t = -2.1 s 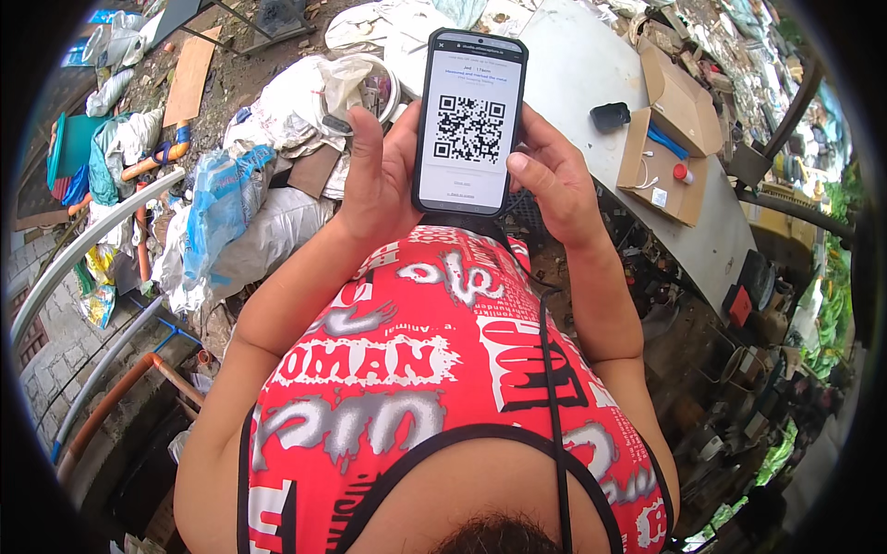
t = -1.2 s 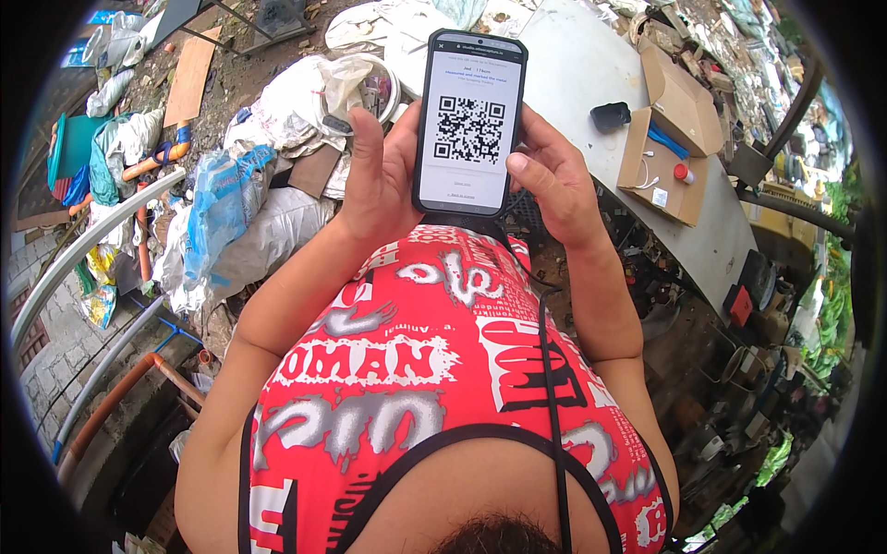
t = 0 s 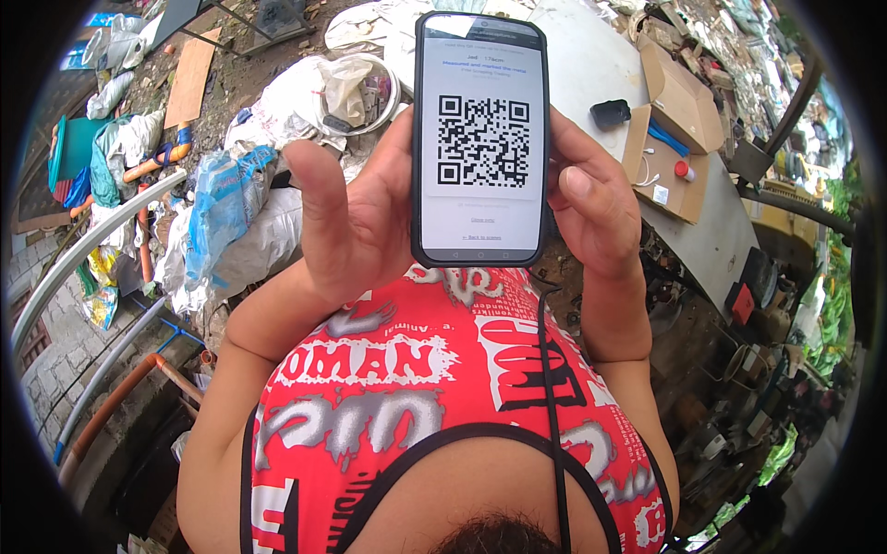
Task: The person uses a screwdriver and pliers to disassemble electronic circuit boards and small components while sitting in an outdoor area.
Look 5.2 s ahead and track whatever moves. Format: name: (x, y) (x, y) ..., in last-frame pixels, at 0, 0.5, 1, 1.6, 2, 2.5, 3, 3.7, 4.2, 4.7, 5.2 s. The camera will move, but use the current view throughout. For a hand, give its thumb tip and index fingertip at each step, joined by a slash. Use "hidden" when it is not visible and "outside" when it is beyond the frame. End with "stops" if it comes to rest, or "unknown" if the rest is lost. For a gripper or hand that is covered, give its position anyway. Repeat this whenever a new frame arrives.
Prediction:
black smartphone: (481, 140) (480, 143) (478, 144) (489, 145) (520, 136) (539, 115) (563, 105) (568, 101) (571, 108) stops
right hand: (574, 166)/(515, 97) (572, 171)/(514, 99) (569, 173)/(514, 97) (520, 239)/(521, 102) (504, 238)/(529, 108) (577, 288)/(590, 288) (426, 377)/(432, 384) (368, 365)/(378, 377) (369, 386)/(376, 391) (432, 398)/(435, 395) (396, 403)/(403, 402)

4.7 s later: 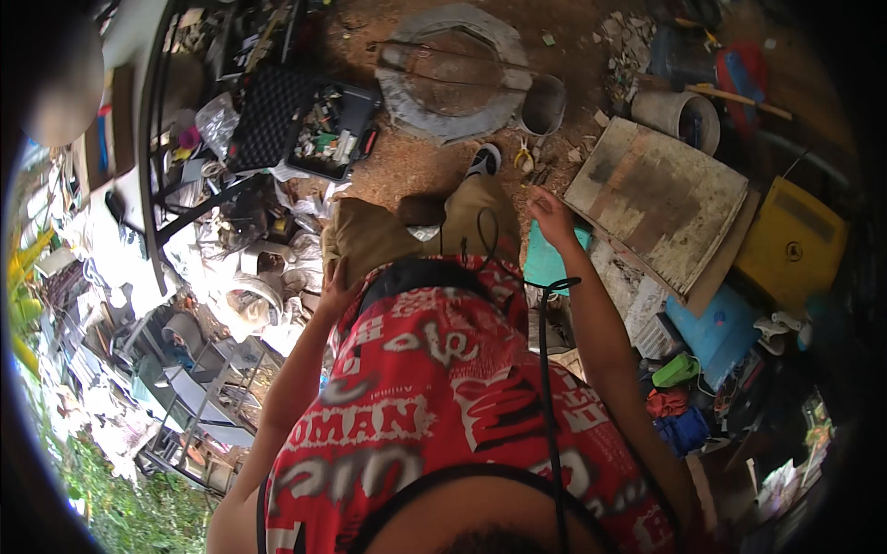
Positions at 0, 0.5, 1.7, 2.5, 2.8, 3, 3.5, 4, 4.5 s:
left hand: (360, 281)/(346, 255) (398, 296)/(397, 275) (333, 333)/(324, 338) (363, 268)/(347, 248) (392, 269)/(384, 260) (402, 317)/(407, 310) (405, 217)/(402, 205) (405, 215)/(403, 209) (347, 153)/(337, 151)
right hand: (528, 201)/(534, 188) (532, 255)/(542, 237) (541, 278)/(515, 241) (527, 254)/(530, 247) (522, 236)/(526, 233) (532, 295)/(534, 294) (496, 190)/(497, 170) (495, 179)/(496, 165) (504, 182)/(506, 167)

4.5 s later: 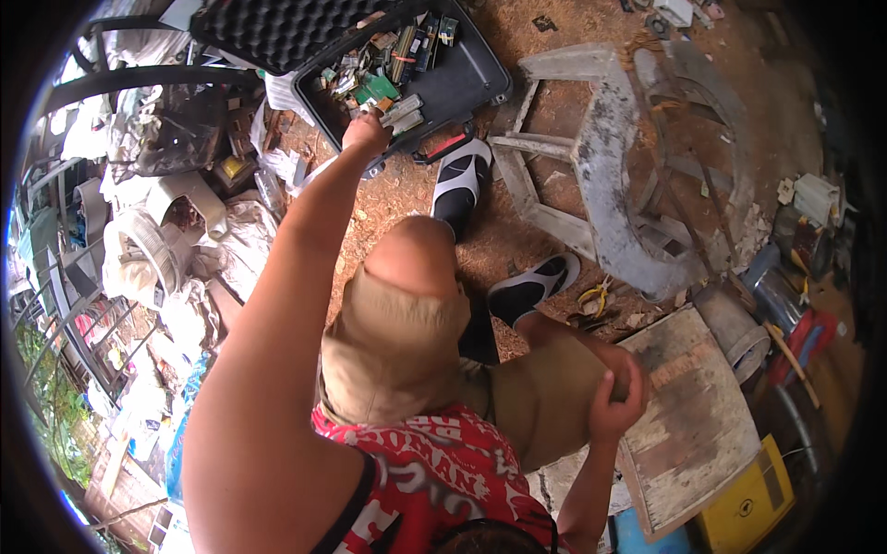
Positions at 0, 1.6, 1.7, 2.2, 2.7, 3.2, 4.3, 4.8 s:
long narrow circuit board with metal casing: (398, 111) (562, 232) (569, 229) (604, 248) (572, 193) (584, 194) (628, 215) (613, 195)
black and yellow screwdriver: hidden (576, 302) (574, 306) (662, 416) (587, 366) (628, 330) (629, 366) (618, 340)
left hand: (390, 128)/(377, 115) (580, 214)/(572, 199) (584, 209)/(579, 201) (635, 243)/(646, 238) (556, 139)/(612, 171) (619, 210)/(610, 171) (640, 254)/(665, 221) (630, 227)/(639, 196)
right hand: (611, 374)/(629, 359) (557, 307)/(564, 311) (558, 305)/(567, 310) (651, 419)/(660, 396) (574, 382)/(593, 352) (614, 346)/(639, 316) (617, 388)/(638, 354) (602, 363)/(623, 333)

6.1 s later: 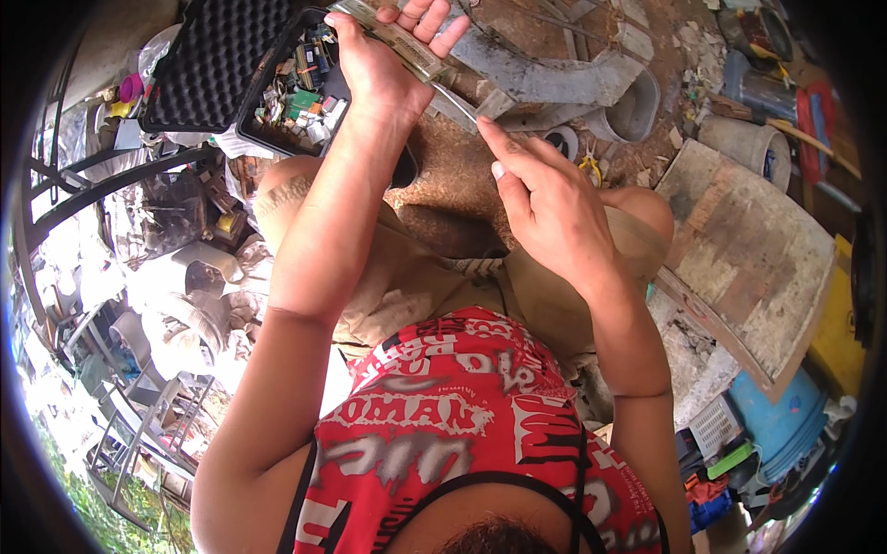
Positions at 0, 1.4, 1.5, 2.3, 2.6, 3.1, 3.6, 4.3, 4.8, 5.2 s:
long narrow circuit board with metal casing: (395, 40) (363, 46) (359, 49) (387, 29) (389, 20) (390, 19) (376, 26) (332, 118) (338, 111) (338, 111)
black and yellow screwdriver: (491, 130) (442, 119) (432, 117) (496, 108) (504, 108) (477, 103) (450, 103) (698, 202) (696, 188) (703, 181)
left hand: (329, 11)/(389, 12) (288, 49)/(345, 30) (288, 50)/(343, 32) (341, 5)/outside outside outside (309, 19)/outside (340, 118)/(322, 108) (313, 115)/(294, 108) (311, 108)/(305, 110)
right hand: (507, 176)/(489, 127) (444, 161)/(438, 108) (441, 162)/(434, 110) (525, 140)/(493, 94) (525, 149)/(501, 99) (492, 140)/(475, 91) (463, 137)/(452, 91) (701, 185)/(718, 169) (700, 173)/(715, 159) (697, 172)/(711, 156)

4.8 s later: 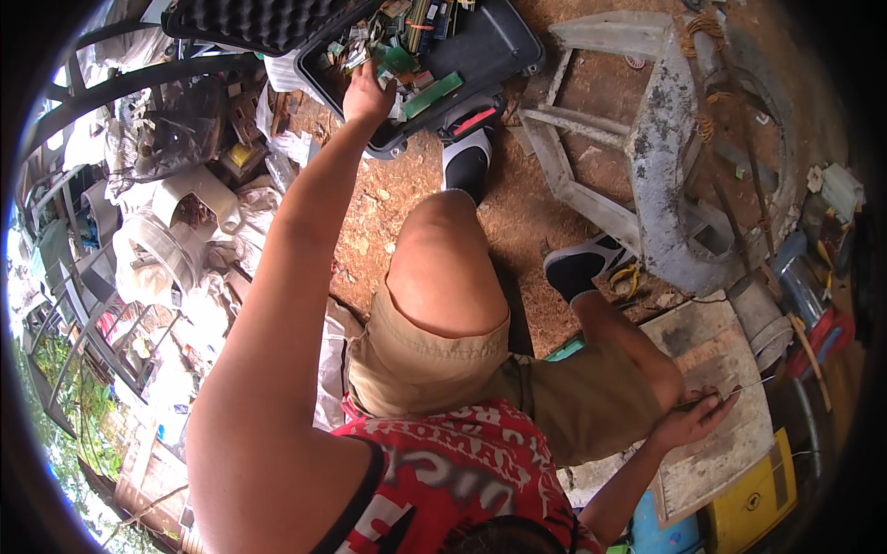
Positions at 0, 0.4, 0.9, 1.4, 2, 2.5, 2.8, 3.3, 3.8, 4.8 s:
black and yellow screwdriver: (707, 400) (715, 403) (679, 378) (688, 412) (728, 362) (727, 289) (740, 358) (693, 327) (686, 325) (693, 296)
green rectangular circuit board: (395, 58) (389, 59) (660, 312) (410, 26) (733, 381) hidden hidden hidden hidden hidden
left hand: (397, 79)/(379, 58) (401, 75)/(392, 73) (587, 289)/(595, 322) (389, 39)/(389, 34) (718, 390)/(751, 402) (315, 83)/(304, 74) (383, 71)/(378, 56) (393, 55)/(387, 48) (378, 46)/(388, 54) (579, 104)/(565, 109)
right hand: (717, 398)/(734, 387) (716, 398)/(733, 385) (680, 378)/(707, 309) (704, 399)/(719, 367) (749, 343)/(753, 318) (725, 282)/(736, 277) (743, 331)/(751, 318) (685, 307)/(692, 284) (676, 308)/(682, 283) (684, 274)/(693, 228)

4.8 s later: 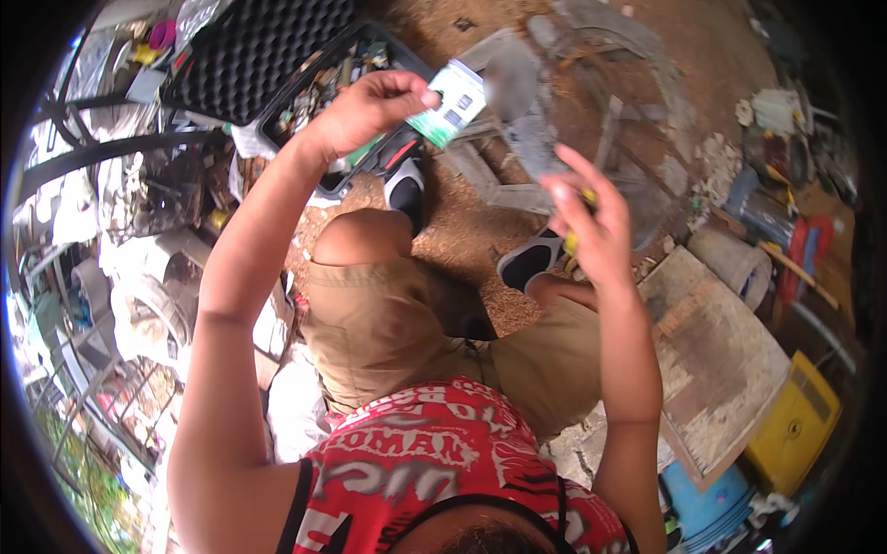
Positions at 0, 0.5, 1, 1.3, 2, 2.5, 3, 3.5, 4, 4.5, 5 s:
black and yellow screwdriver: (585, 205) (689, 261) (678, 244) (673, 237) (666, 240) (662, 246) (661, 251) (652, 250) (621, 246) (540, 291) (603, 303)
green circuit board with chips: (449, 104) (679, 230) (630, 238) hidden hidden hidden hidden hidden hidden hidden hidden
tiny green and silver circuit module: hidden (575, 165) (602, 153) (602, 154) (624, 202) (625, 204) (626, 206) (632, 210) (568, 191) hidden hidden
left hand: (436, 100)/(433, 108) (576, 163)/(589, 151) (597, 151)/(602, 137) (599, 156)/(602, 141) (598, 193)/(615, 197) (601, 204)/(623, 153) (604, 199)/(618, 165) (623, 202)/(623, 182) (572, 169)/(594, 170) (507, 266)/(519, 240) (574, 309)/(570, 279)
right hand: (561, 186)/(563, 155) (689, 239)/(683, 238) (639, 234)/(644, 238) (669, 228)/(678, 228) (640, 223)/(635, 195) (633, 225)/(632, 204) (629, 227)/(632, 204) (637, 213)/(639, 204) (602, 248)/(625, 210) (570, 326)/(590, 298) (606, 333)/(624, 318)

